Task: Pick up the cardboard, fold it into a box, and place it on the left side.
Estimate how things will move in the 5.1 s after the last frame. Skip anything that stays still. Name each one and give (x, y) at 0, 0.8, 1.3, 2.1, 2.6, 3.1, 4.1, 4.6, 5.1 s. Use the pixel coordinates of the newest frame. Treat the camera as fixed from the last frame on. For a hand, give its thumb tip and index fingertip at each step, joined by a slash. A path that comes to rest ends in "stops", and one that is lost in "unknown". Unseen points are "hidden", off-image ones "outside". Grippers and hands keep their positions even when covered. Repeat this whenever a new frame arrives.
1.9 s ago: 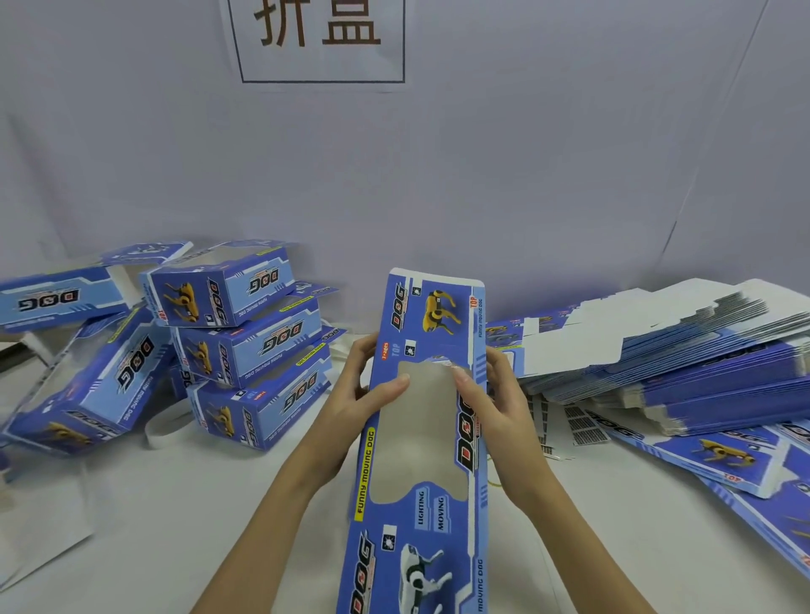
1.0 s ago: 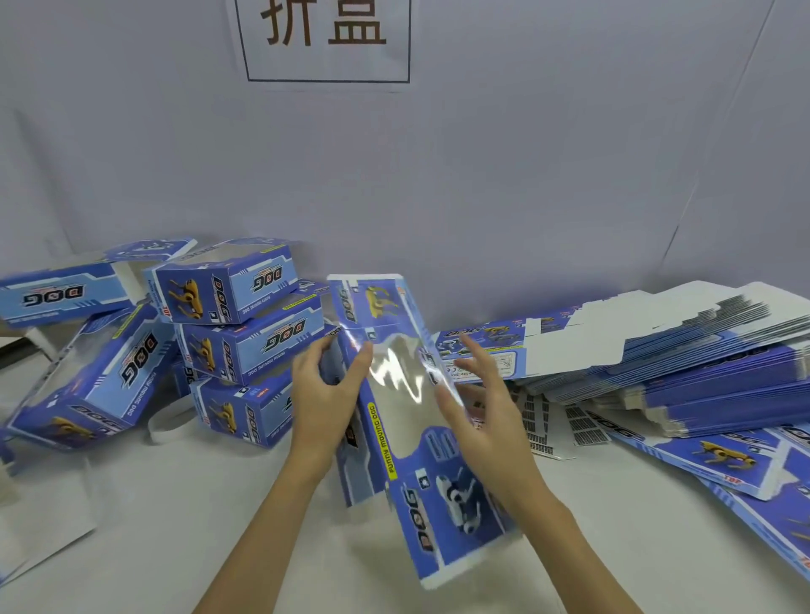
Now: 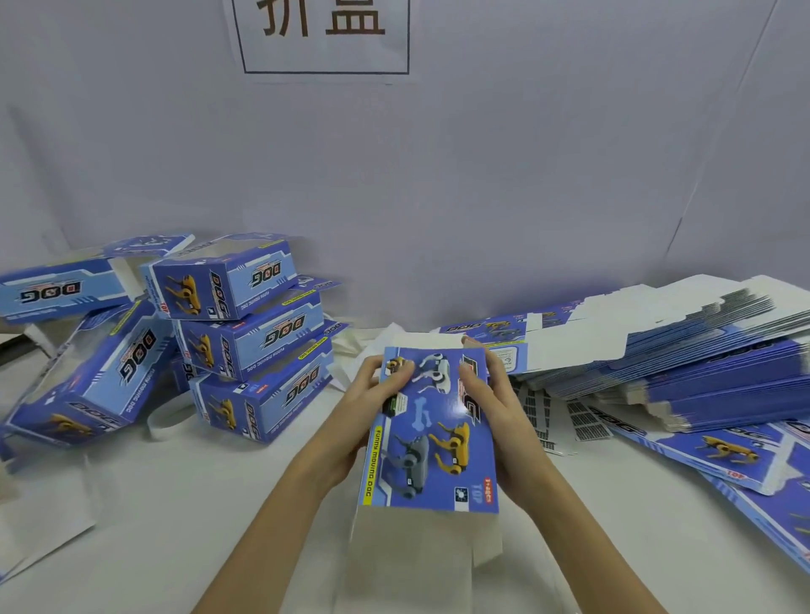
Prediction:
blue DOG toy box: (430, 437) (425, 448) (405, 454) (438, 382) (415, 404) (418, 400) (418, 405) (423, 403) (425, 406)
left hand: (417, 366)/(414, 361) (419, 382)/(410, 359) (398, 388)/(401, 366) (469, 445)/(424, 329) (454, 454)/(433, 339) (457, 450)/(447, 344) (466, 456)/(450, 340) stops
right hand: (455, 367)/(457, 347) (474, 364)/(456, 350) (448, 375)/(448, 367) (466, 367)/(489, 359) (463, 370)/(476, 338) (458, 364)/(454, 338) (470, 367)/(461, 340) (480, 358)/(479, 320) (479, 361)/(475, 322)

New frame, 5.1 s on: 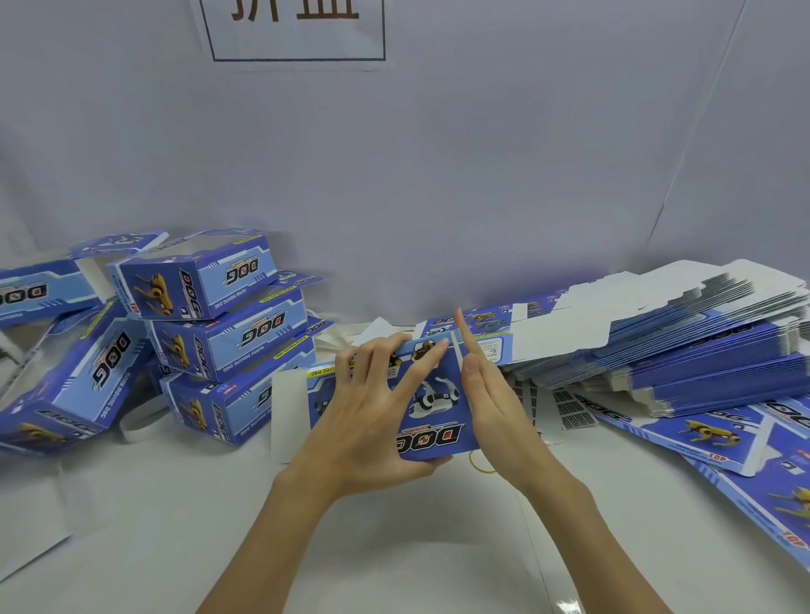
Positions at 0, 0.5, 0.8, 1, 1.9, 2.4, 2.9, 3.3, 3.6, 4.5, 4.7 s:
blue DOG toy box: (408, 401) (411, 401) (400, 380) (390, 374) (388, 371) (389, 377) (380, 384) (385, 379) (401, 357) (369, 370) (383, 375)
left hand: (454, 447)/(434, 340) (459, 449)/(441, 339) (447, 422)/(416, 316) (436, 413)/(402, 310) (438, 407)/(427, 327) (435, 412)/(424, 336) (425, 420)/(417, 354) (431, 410)/(405, 315) (454, 405)/(417, 305) (360, 346)/(337, 321) unknown
right hand: (462, 354)/(457, 315) (464, 355)/(455, 314) (478, 341)/(468, 306) (462, 351)/(440, 318) (450, 366)/(441, 325) (447, 368)/(436, 326) (436, 372)/(420, 334) (424, 385)/(421, 336) (424, 386)/(469, 314) (412, 433)/(442, 340) (408, 402)/(455, 319)

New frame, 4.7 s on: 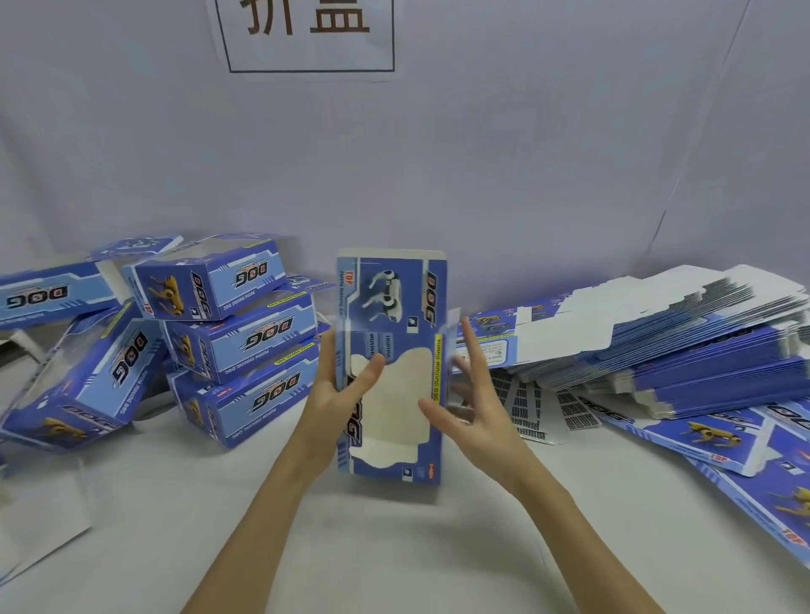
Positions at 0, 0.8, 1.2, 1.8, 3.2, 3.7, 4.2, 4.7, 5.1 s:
blue DOG toy box: (392, 373) (411, 389) (414, 386) (412, 395) (415, 417) (415, 413) (414, 377) (417, 373) (429, 346)
right hand: (417, 399)/(462, 320) (427, 392)/(447, 352) (387, 410)/(450, 325) (434, 374)/(464, 313) (466, 353)/(452, 335) (451, 360)/(454, 342) (482, 342)/(477, 344) (527, 325)/(480, 319) (440, 369)/(475, 319)

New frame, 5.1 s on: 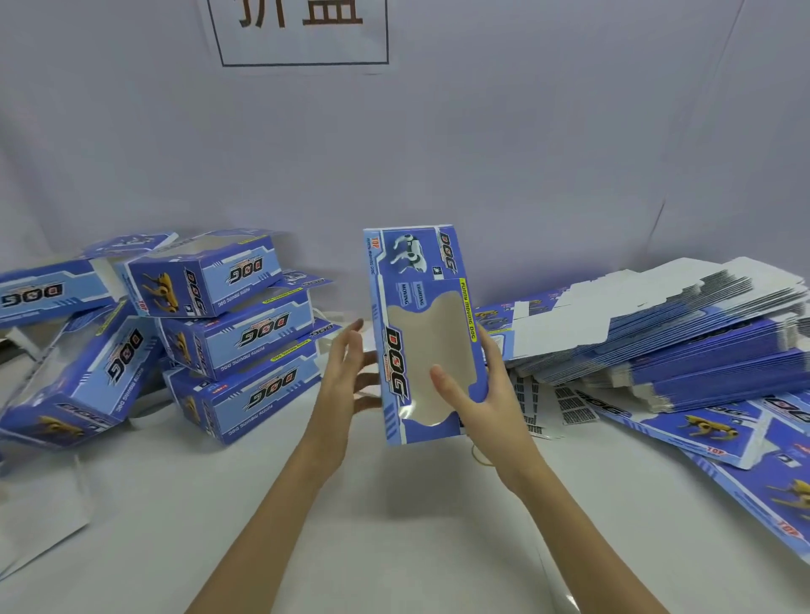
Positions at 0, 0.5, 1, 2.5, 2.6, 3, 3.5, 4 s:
blue DOG toy box: (424, 342) (382, 326) (67, 181) hidden hidden hidden hidden hidden
blue DOG toy box: (572, 318) (572, 318) (572, 318) (418, 378) (418, 374) (424, 379) (415, 412) (426, 415)
left hand: (367, 334)/(371, 319) (310, 326)/(336, 320) (314, 347)/(363, 374) (411, 387)/(334, 332) (419, 396)/(334, 328) (408, 383)/(363, 342) (401, 401)/(370, 318) (444, 477)/(417, 352)
right hand: (435, 364)/(470, 314) (440, 368)/(443, 339) (300, 271)/(297, 231) (468, 366)/(457, 352) (469, 367)/(461, 350) (459, 365)/(461, 345) (497, 346)/(522, 303) (522, 348)/(520, 357)

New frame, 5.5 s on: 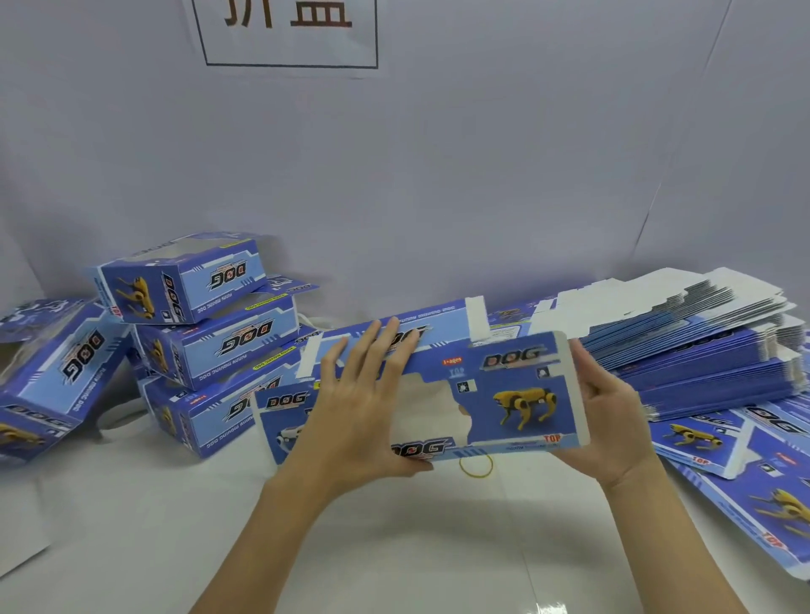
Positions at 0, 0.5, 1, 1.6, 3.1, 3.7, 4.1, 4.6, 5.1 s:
blue DOG toy box: (424, 390) (423, 394) (423, 399) (388, 361) (409, 372) (399, 424) (402, 439) (393, 447) (393, 383)

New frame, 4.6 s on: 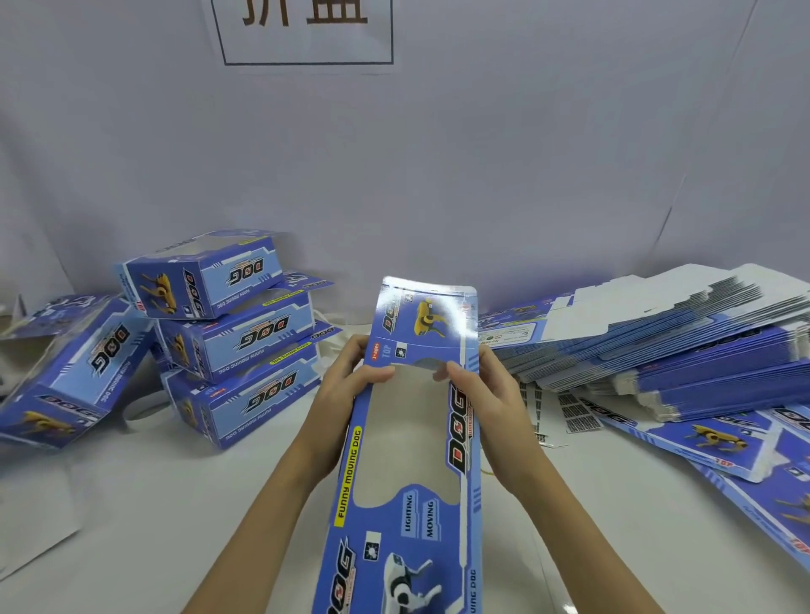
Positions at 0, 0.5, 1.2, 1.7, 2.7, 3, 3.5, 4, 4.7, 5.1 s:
blue DOG toy box: (408, 443) (407, 380) (441, 385) (407, 365) (421, 429) (411, 428) (435, 421) (399, 430) (409, 449) (434, 393)
left hand: (391, 365)/(391, 340) (326, 330)/(340, 331) (423, 417)/(418, 341) (358, 316)/(356, 296) (395, 355)/(403, 357) (384, 360)/(393, 360) (397, 346)/(415, 360) (372, 350)/(365, 327) (400, 369)/(390, 338) (389, 346)/(399, 351)
right hand: (452, 366)/(444, 356) (466, 364)/(449, 363) (535, 333)/(493, 364) (460, 353)/(474, 292) (450, 368)/(451, 353) (446, 363)/(449, 344) (442, 363)/(424, 376) (443, 382)/(452, 343) (439, 374)/(465, 336) (447, 376)/(432, 369)

